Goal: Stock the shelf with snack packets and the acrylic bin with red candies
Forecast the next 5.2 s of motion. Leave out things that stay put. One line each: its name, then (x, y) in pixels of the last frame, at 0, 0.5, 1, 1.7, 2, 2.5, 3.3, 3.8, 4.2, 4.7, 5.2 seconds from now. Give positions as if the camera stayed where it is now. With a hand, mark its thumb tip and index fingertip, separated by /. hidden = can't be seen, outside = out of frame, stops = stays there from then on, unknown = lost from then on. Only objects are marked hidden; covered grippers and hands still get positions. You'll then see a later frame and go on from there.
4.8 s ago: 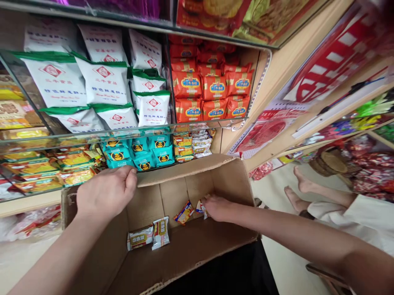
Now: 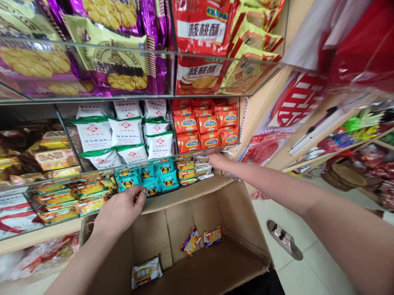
white and gold snack packet: (147, 273) (147, 273) (147, 273) (147, 273) (146, 273) (158, 261) (183, 236) (214, 167) (204, 164) hidden hidden
brown cardboard box: (179, 246) (179, 239) (180, 241) (182, 257) (176, 245) (179, 231) (177, 246) (183, 249) (181, 245) (179, 248) (179, 252)
left hand: (145, 192)/(144, 194) (145, 191)/(144, 193) (145, 191)/(144, 193) (146, 194)/(145, 196) (147, 194)/(145, 195) (146, 192)/(144, 192) (183, 239)/(180, 224) (144, 192)/(141, 191) (141, 194)/(140, 196) (143, 193)/(141, 198) (143, 196)/(142, 199)

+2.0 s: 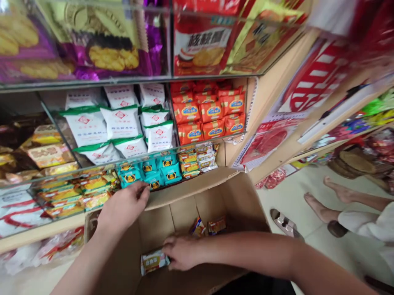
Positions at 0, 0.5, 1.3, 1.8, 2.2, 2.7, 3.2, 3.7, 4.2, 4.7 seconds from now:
white and gold snack packet: (154, 261) (165, 251) (188, 230) (218, 158) (207, 156) hidden hidden hidden hidden hidden
orange and blue snack packet: (198, 228) (198, 228) (198, 228) (198, 228) (198, 228) (198, 228) (193, 236) (193, 235) (217, 209) (218, 169)
brown cardboard box: (182, 238) (184, 224) (182, 240) (188, 242) (187, 238) (185, 241) (185, 244) (178, 241) (179, 243) (180, 251)
left hand: (149, 188)/(148, 189) (148, 186)/(147, 185) (188, 233)/(185, 217) (146, 186)/(144, 184) (143, 188)/(142, 190) (145, 188)/(144, 192) (145, 190)/(145, 193) (147, 189)/(144, 192) (148, 191)/(145, 190) (153, 192)/(152, 185)
right hand: (168, 275)/(164, 260) (161, 262)/(161, 257) (202, 230)/(191, 225) (225, 161)/(220, 157) (214, 164)/(210, 160) (213, 164)/(212, 158) (200, 237)/(196, 235) (198, 238)/(195, 230) (226, 211)/(229, 205) (225, 178)/(227, 149)

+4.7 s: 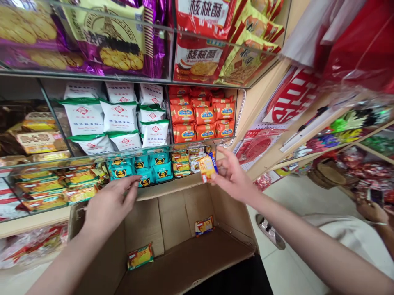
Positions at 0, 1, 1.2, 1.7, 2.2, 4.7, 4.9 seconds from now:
orange and blue snack packet: (207, 166) (217, 152) (211, 152) (202, 161) (210, 158) hidden hidden
brown cardboard box: (166, 242) (170, 230) (165, 230) (164, 231) (166, 230) (163, 227) (166, 226)
left hand: (145, 185)/(144, 179) (146, 182)/(147, 180) (145, 183)/(146, 182) (146, 182)/(148, 178) (166, 186)/(166, 176) (152, 187)/(154, 185) (153, 192)/(158, 184)
right hand: (213, 175)/(217, 149) (223, 154)/(222, 155) (214, 154)/(216, 156) (210, 161)/(212, 161) (215, 166)/(215, 166) (199, 228)/(197, 226) (200, 228)/(199, 228)

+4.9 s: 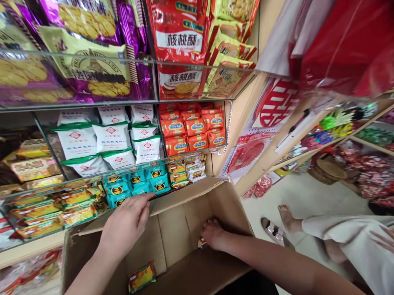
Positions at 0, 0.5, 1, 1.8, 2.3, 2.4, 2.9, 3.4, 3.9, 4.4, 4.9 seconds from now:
orange and blue snack packet: (203, 242) (190, 243) (192, 232) (206, 166) hidden hidden hidden hidden hidden hidden hidden
green and yellow snack packet: (142, 278) (142, 278) (142, 278) (142, 278) (142, 278) (142, 278) (142, 278) (140, 280) (148, 281) (192, 170) (180, 164)
brown cardboard box: (163, 246) (163, 258) (163, 258) (168, 248) (168, 241) (171, 240) (173, 269) (165, 250) (163, 242) (165, 256) (166, 255)
left hand: (149, 210)/(155, 200) (183, 243)/(185, 232) (182, 227)/(180, 224) (141, 197)/(142, 196) (140, 200)/(141, 200) (140, 201)/(141, 200) (143, 203)/(144, 202) (142, 201)/(142, 201) (143, 200)/(142, 201) stops
right hand: (203, 241)/(201, 241) (194, 251)/(191, 240) (206, 248)/(200, 232) (207, 171)/(209, 168) (204, 163)/(203, 163) (202, 162)/(201, 162) (205, 163)/(204, 163) (151, 294)/(149, 276) (154, 287)/(152, 271) (198, 171)/(200, 167) (181, 161)/(184, 161)

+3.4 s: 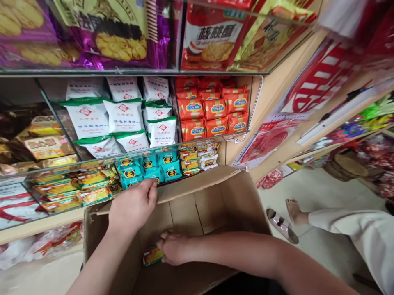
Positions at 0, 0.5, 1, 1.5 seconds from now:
green and yellow snack packet: (153, 256) (162, 259) (206, 156) (191, 149)
brown cardboard box: (179, 234) (176, 225) (178, 239) (179, 239)
right hand: (163, 269)/(160, 253) (167, 265)/(165, 250) (212, 158)/(215, 153) (192, 147)/(195, 147)

